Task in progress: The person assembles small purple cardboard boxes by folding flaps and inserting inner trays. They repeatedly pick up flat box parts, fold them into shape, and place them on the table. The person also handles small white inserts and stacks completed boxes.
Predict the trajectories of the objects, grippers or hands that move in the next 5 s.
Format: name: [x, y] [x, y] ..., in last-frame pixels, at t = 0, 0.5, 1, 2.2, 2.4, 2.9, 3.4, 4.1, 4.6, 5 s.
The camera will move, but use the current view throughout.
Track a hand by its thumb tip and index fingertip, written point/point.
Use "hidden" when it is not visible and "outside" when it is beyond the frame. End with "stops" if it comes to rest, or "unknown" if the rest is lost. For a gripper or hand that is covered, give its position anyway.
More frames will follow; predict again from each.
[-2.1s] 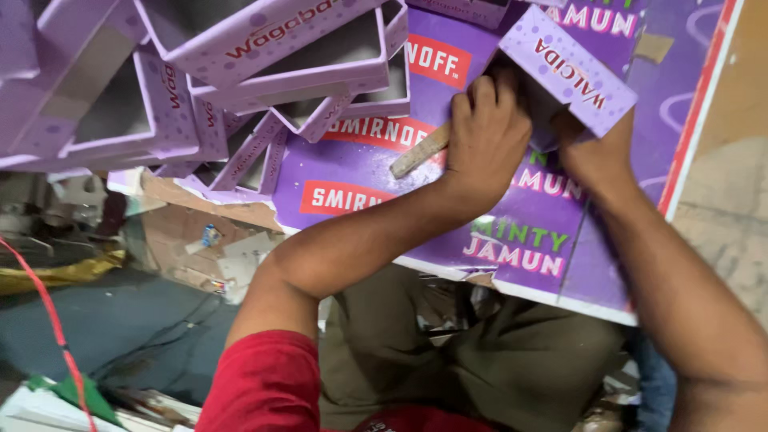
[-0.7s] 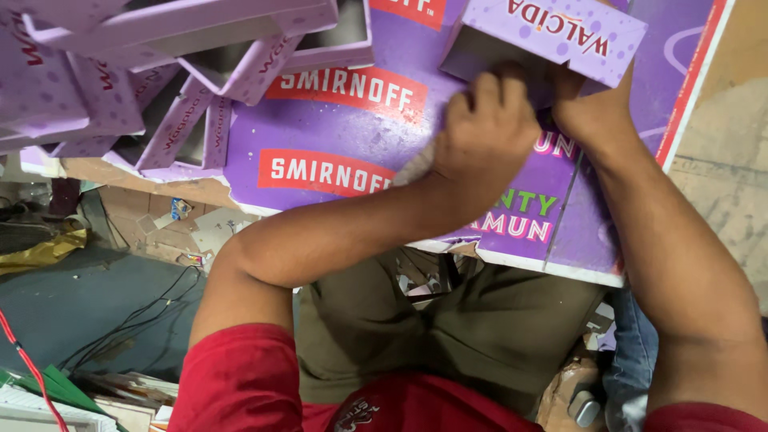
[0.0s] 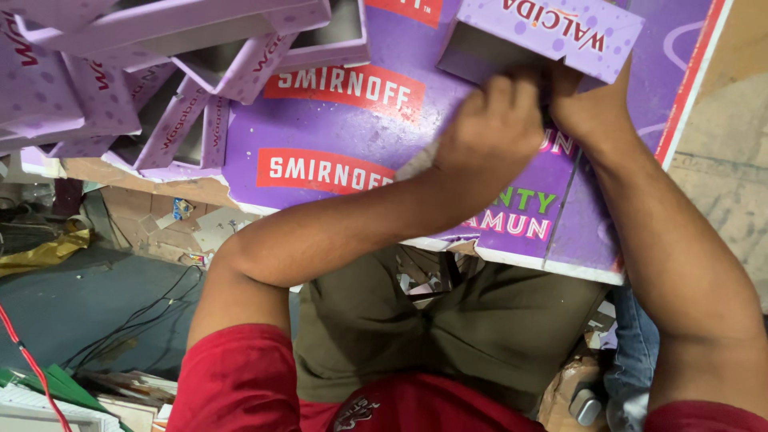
pale flat creasing stick: [420, 163] [418, 158] [414, 156] [401, 151] [412, 157] [406, 155] [407, 155] [409, 157] [416, 160] [427, 178]
left hand: [510, 127]/[501, 115] [513, 113]/[506, 100] [505, 105]/[499, 96] [480, 98]/[468, 82] [501, 109]/[488, 94] [488, 98]/[478, 86] [488, 103]/[479, 89] [491, 105]/[482, 92] [501, 103]/[492, 96] [518, 121]/[508, 116]
right hand: [556, 43]/[552, 46] [559, 49]/[552, 40] [554, 40]/[547, 54] [552, 43]/[543, 51] [553, 41]/[545, 48] [548, 42]/[542, 52] [548, 45]/[542, 50] [552, 47]/[545, 53] [559, 35]/[559, 33] [567, 59]/[562, 25]

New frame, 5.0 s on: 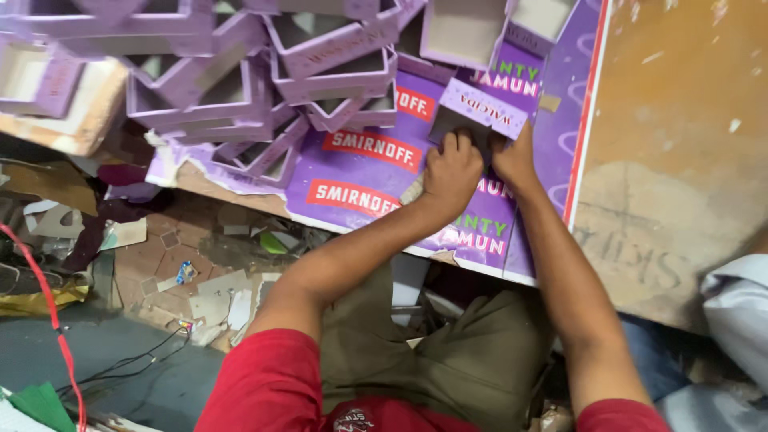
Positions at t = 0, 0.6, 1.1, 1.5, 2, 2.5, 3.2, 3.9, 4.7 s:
purple Walcida cardboard box: [478, 118] [490, 133] [489, 141] [492, 149] [494, 148] [491, 148] [493, 146] [493, 147] [488, 128]
pale flat creasing stick: [414, 191] [422, 201] [427, 204] [426, 208] [425, 208] [424, 206] [425, 205] [424, 205] [414, 197]
left hand: [470, 158]/[464, 155] [475, 174]/[471, 168] [477, 181]/[472, 172] [476, 184]/[470, 175] [474, 183]/[470, 178] [473, 184]/[470, 177] [474, 182]/[471, 175] [474, 182]/[470, 177] [461, 161]/[456, 159]
right hand: [496, 130]/[491, 112] [505, 149]/[503, 133] [503, 154]/[500, 142] [503, 156]/[503, 144] [505, 155]/[506, 144] [502, 151]/[504, 143] [505, 154]/[506, 144] [502, 150]/[502, 147] [501, 140]/[496, 133]

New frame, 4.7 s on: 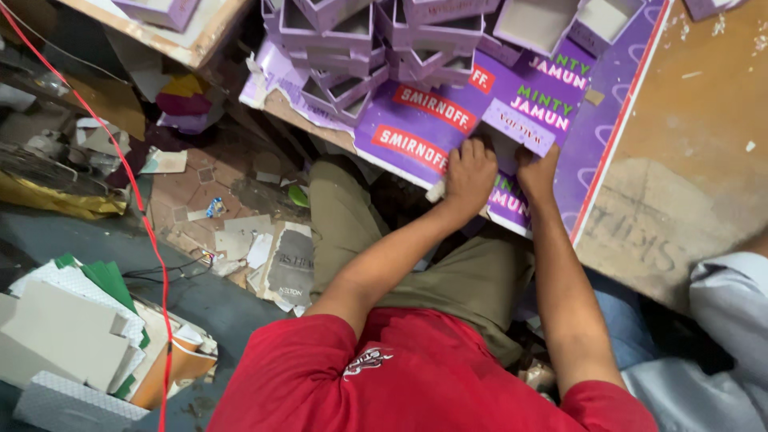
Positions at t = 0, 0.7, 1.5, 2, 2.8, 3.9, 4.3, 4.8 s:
purple Walcida cardboard box: [515, 134] [508, 128] [512, 130] [511, 129] [507, 131] [507, 132] [453, 200] [383, 217]
pale flat creasing stick: [437, 191] [429, 184] [429, 186] [426, 183] [411, 178] [412, 178] [372, 256] hidden
left hand: [486, 162]/[481, 160] [477, 150]/[477, 137] [472, 151]/[470, 146] [468, 149]/[467, 145] [461, 159]/[460, 152] [460, 159]/[459, 151] [419, 225]/[419, 209] [351, 239]/[352, 240]
right hand: [524, 147]/[520, 141] [523, 143]/[517, 134] [525, 145]/[519, 137] [523, 147]/[517, 137] [521, 147]/[521, 129] [516, 153]/[513, 137] [458, 214]/[464, 201] [397, 225]/[389, 216]

